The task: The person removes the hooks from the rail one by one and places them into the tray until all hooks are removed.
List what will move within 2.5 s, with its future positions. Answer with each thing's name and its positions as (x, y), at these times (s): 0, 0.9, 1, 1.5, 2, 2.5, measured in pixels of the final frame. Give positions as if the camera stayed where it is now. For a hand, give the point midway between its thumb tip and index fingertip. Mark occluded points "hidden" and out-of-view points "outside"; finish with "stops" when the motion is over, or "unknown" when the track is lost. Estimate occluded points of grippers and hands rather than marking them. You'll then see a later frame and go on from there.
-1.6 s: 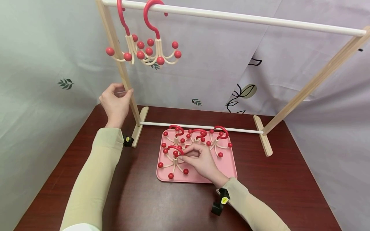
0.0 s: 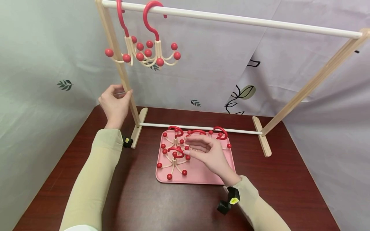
right hand: (184, 146) (187, 107) (185, 103) (174, 75) (165, 42) (151, 33)

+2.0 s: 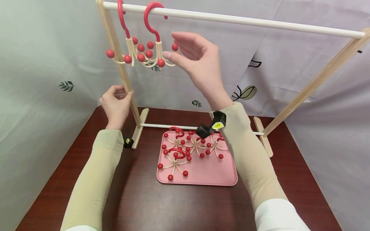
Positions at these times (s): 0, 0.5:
right hand: (166, 44) (152, 34)

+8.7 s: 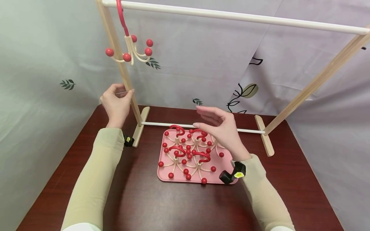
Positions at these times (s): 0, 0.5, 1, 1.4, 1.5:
right hand: (196, 116) (188, 96) (180, 76) (170, 65) (164, 60)

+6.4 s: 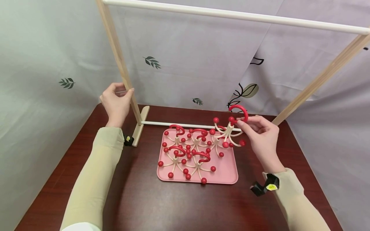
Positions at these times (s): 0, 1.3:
red and cream multi-prong hook: (230, 128) (229, 161)
right hand: (239, 121) (236, 154)

